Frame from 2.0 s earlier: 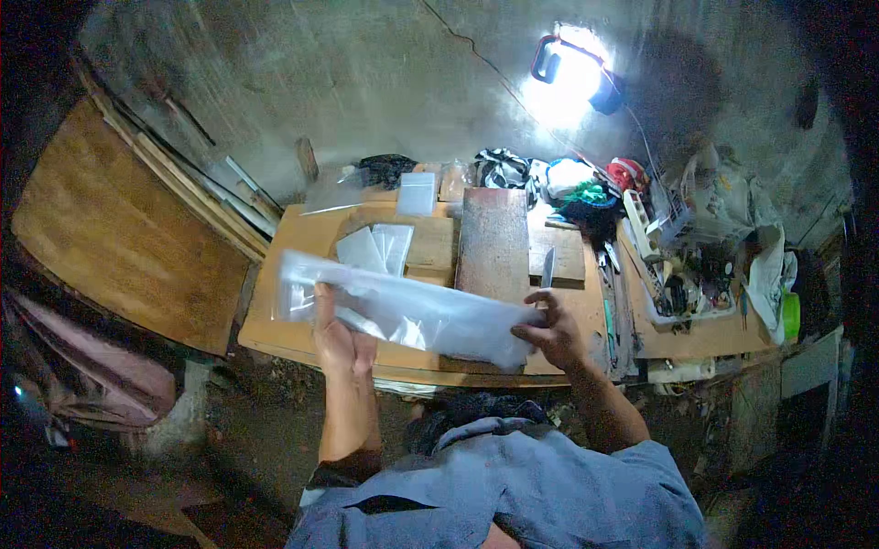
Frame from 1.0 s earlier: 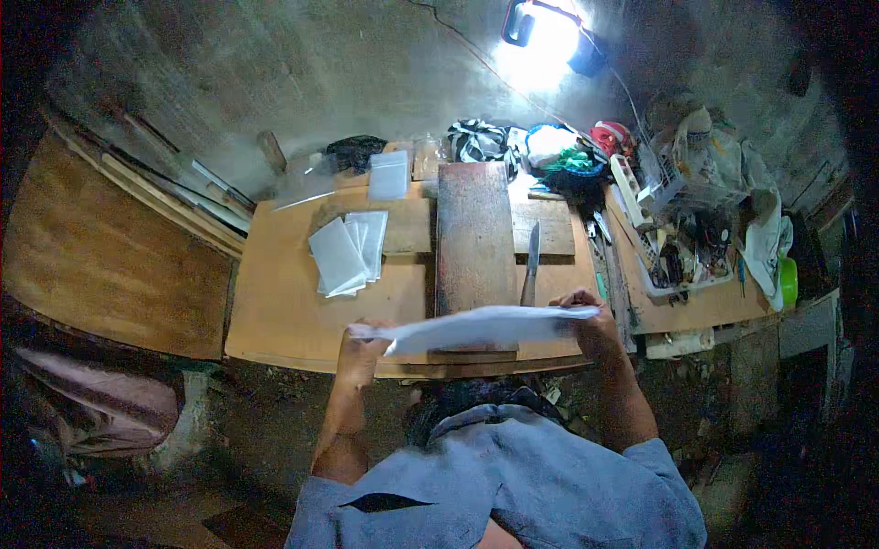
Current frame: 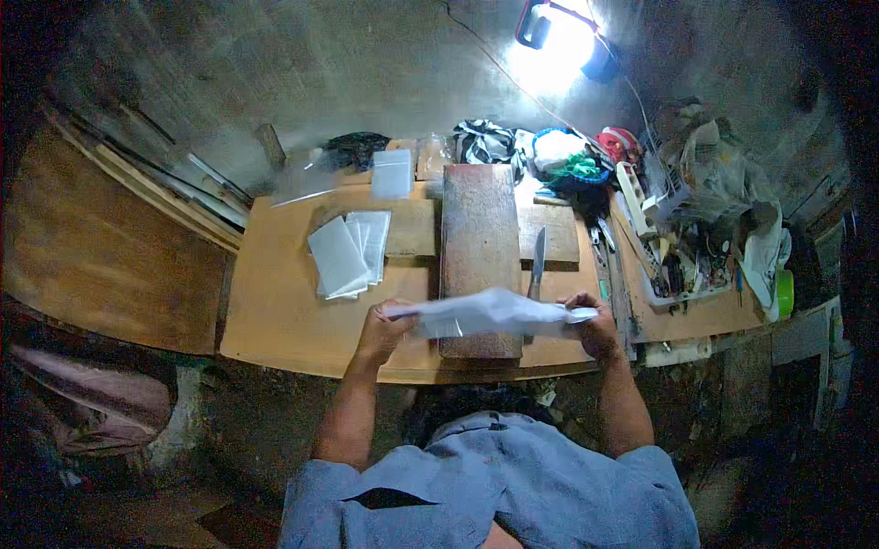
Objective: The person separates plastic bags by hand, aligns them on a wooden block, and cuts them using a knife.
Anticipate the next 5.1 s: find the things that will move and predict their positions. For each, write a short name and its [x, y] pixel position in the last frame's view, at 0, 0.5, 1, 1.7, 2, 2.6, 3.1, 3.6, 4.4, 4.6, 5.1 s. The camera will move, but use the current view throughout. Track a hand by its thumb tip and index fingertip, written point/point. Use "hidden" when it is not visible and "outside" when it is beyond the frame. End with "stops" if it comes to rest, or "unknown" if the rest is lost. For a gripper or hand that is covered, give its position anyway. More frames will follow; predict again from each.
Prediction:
bundle of clear plastic bags: [488, 313] [481, 347] [489, 314] [444, 305] [400, 313] [470, 350] [490, 367] [427, 326] [495, 322] [495, 326] [479, 315]
left hand: [417, 318]/[417, 311] [458, 327]/[459, 321] [474, 307]/[477, 301] [424, 307]/[415, 288] [336, 311]/[348, 294] [365, 346]/[358, 338] [393, 368]/[393, 367] [382, 323]/[391, 309] [494, 330]/[501, 319] [486, 326]/[499, 325] [496, 352]/[491, 330]
right hand: [570, 312]/[570, 306] [493, 337]/[502, 296] [512, 289]/[508, 297] [477, 341]/[485, 319] [516, 348]/[526, 325] [580, 352]/[576, 343] [598, 349]/[583, 339] [536, 364]/[525, 360] [528, 291]/[531, 275] [528, 290]/[527, 282] [531, 293]/[523, 285]

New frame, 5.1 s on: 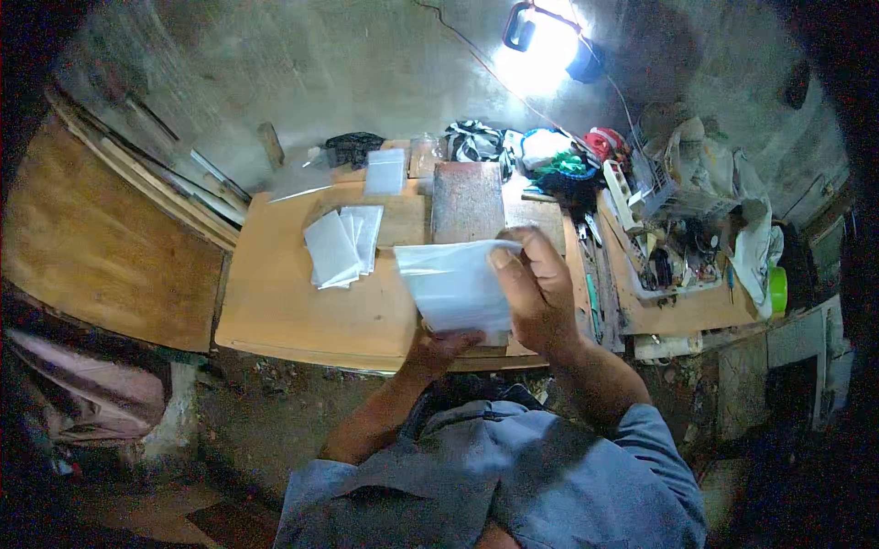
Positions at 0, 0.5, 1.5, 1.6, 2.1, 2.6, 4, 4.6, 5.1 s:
bundle of clear plastic bags: [459, 288] [489, 325] [472, 340] [473, 335] [463, 344] [460, 344] [412, 302] [463, 331] [460, 336]
left hand: [478, 331]/[474, 311] [467, 337]/[470, 328] [412, 334]/[432, 303] [411, 336]/[438, 319] [461, 340]/[463, 337] [452, 337]/[457, 333] [387, 290]/[377, 271] [455, 323]/[458, 320] [460, 328]/[467, 326]
right hand: [499, 253]/[493, 249] [555, 298]/[550, 282] [506, 321]/[499, 314] [507, 315]/[503, 310] [500, 321]/[494, 316] [495, 318]/[495, 312] [470, 361]/[479, 332] [490, 320]/[489, 299] [490, 307]/[491, 311]

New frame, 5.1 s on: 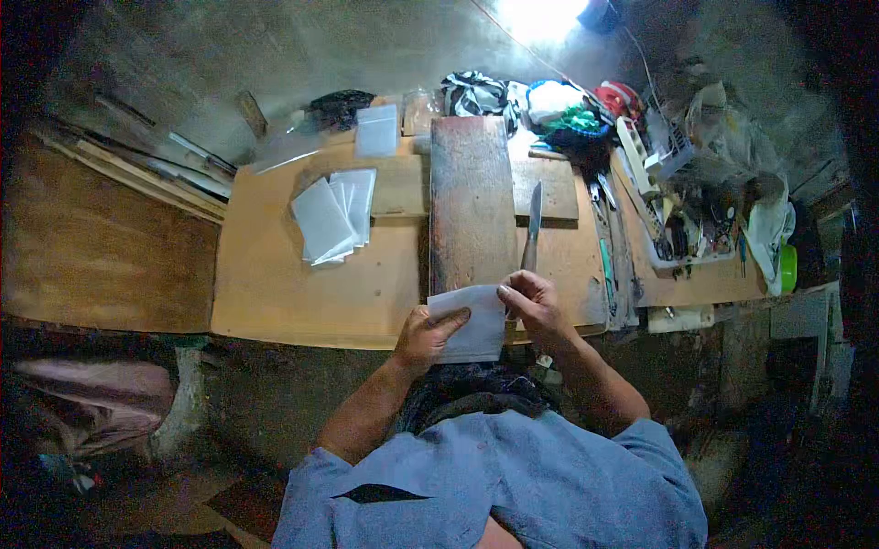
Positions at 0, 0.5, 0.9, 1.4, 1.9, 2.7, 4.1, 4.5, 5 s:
bundle of clear plastic bags: [468, 323] [467, 293] [470, 261] stops
knife with wooden handle: [533, 231] [533, 231] [533, 231] [533, 231] [533, 231] [538, 237] [541, 224] [547, 192] [508, 214]
left hand: [468, 312]/[475, 308] [466, 276]/[468, 277] [456, 254]/[443, 230] [485, 262]/[480, 234] [488, 262]/[483, 229] stops
right hand: [501, 288]/[502, 292] [497, 256]/[499, 263] [495, 219]/[500, 223] [495, 216]/[501, 217] [495, 215]/[500, 217] [533, 240]/[545, 239] [552, 211]/[537, 208] [536, 162]/[537, 155] [548, 192]/[512, 189]

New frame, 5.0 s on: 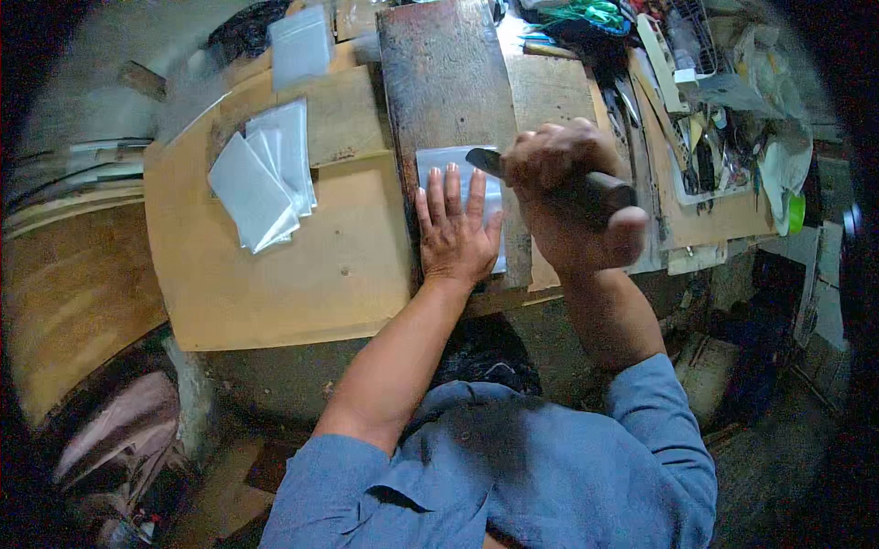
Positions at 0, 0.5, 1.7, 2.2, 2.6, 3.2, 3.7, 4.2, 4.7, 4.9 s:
knife with wooden handle: [536, 176] [494, 176] [496, 159] [540, 157] [531, 173] [471, 182] [529, 168] [548, 171] [450, 190] [475, 190]
left hand: [496, 214]/[478, 173] [498, 216]/[476, 178] [496, 216]/[478, 172] [497, 212]/[480, 169] [498, 216]/[482, 179] [488, 219]/[475, 190] [498, 213]/[483, 175] [498, 219]/[487, 180] [488, 225]/[473, 193] [487, 214]/[473, 196]
right hand: [668, 225]/[565, 161] [559, 215]/[481, 169] [613, 212]/[523, 138] [631, 202]/[544, 140] [640, 233]/[553, 162] [588, 229]/[496, 165] [632, 221]/[546, 160] [651, 215]/[568, 151] [537, 227]/[465, 180] [582, 247]/[503, 185]

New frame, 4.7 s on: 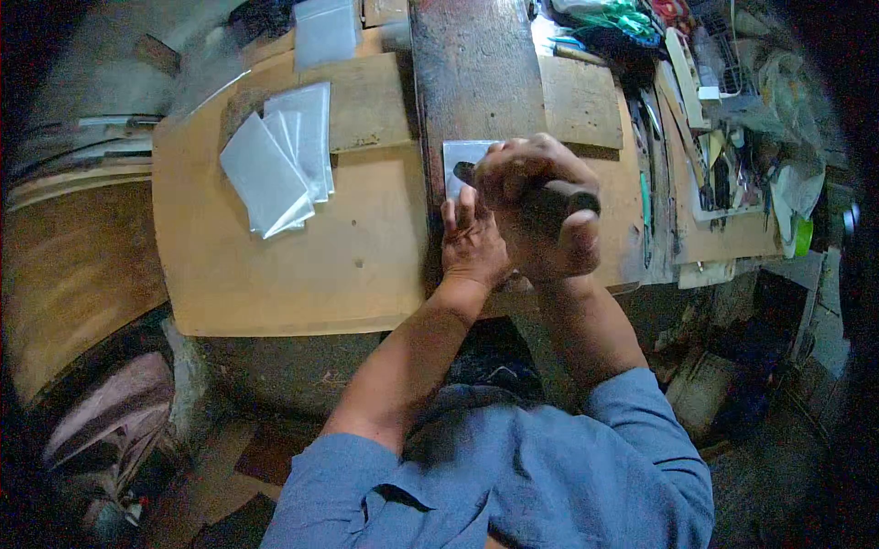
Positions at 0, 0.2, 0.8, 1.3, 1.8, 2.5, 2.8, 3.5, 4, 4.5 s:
knife with wooden handle: [508, 188] [536, 192] [585, 188] [596, 191] [540, 227] [565, 214] [582, 214] [551, 239] [537, 232] [582, 228]
left hand: [511, 226]/[498, 192] [512, 215]/[499, 196] [520, 217]/[513, 181] [519, 228]/[516, 194] [513, 239]/[497, 215] [513, 235]/[511, 203] [513, 235]/[513, 200] [516, 239]/[511, 210] [510, 243]/[503, 223] [514, 234]/[508, 214]
right hand: [594, 236]/[512, 179] [638, 260]/[553, 188] [680, 255]/[605, 170] [668, 233]/[594, 178] [648, 299]/[558, 223] [664, 278]/[582, 184] [659, 249]/[589, 180] [659, 299]/[570, 233] [623, 295]/[538, 214] [673, 287]/[595, 206]

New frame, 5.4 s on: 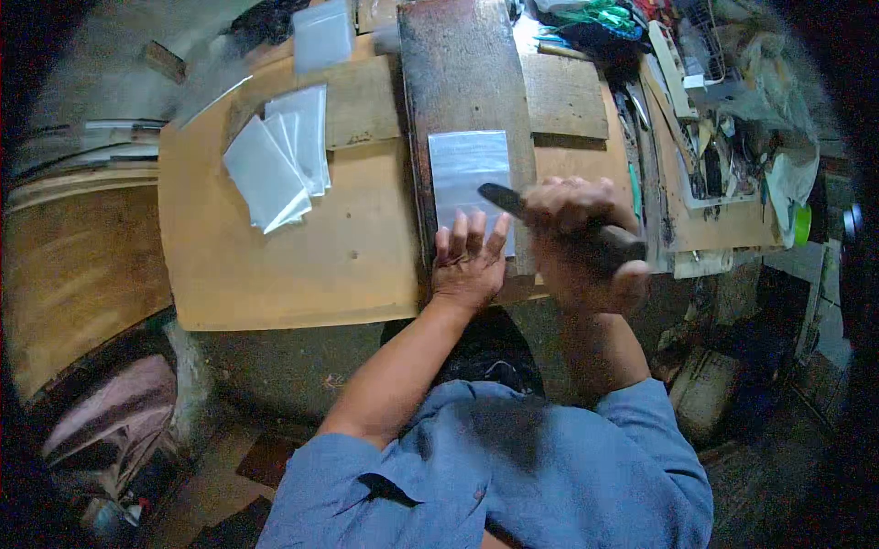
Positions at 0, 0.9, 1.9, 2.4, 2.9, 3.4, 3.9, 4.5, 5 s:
knife with wooden handle: [545, 214] [521, 209] [492, 237] [509, 218] [547, 215] [567, 223] [498, 263] [519, 241] [555, 232]
left hand: [497, 249]/[503, 220] [497, 249]/[500, 222] [497, 248]/[493, 222] [498, 252]/[501, 226] [497, 244]/[499, 222] [497, 274]/[502, 238] [501, 296]/[489, 256] [503, 294]/[495, 245] [503, 296]/[498, 246]
right hand: [654, 278]/[572, 214] [601, 254]/[535, 208] [612, 309]/[521, 235] [584, 255]/[511, 198] [623, 256]/[559, 198] [641, 266]/[579, 218] [605, 340]/[527, 262] [614, 285]/[529, 219] [636, 272]/[570, 208]

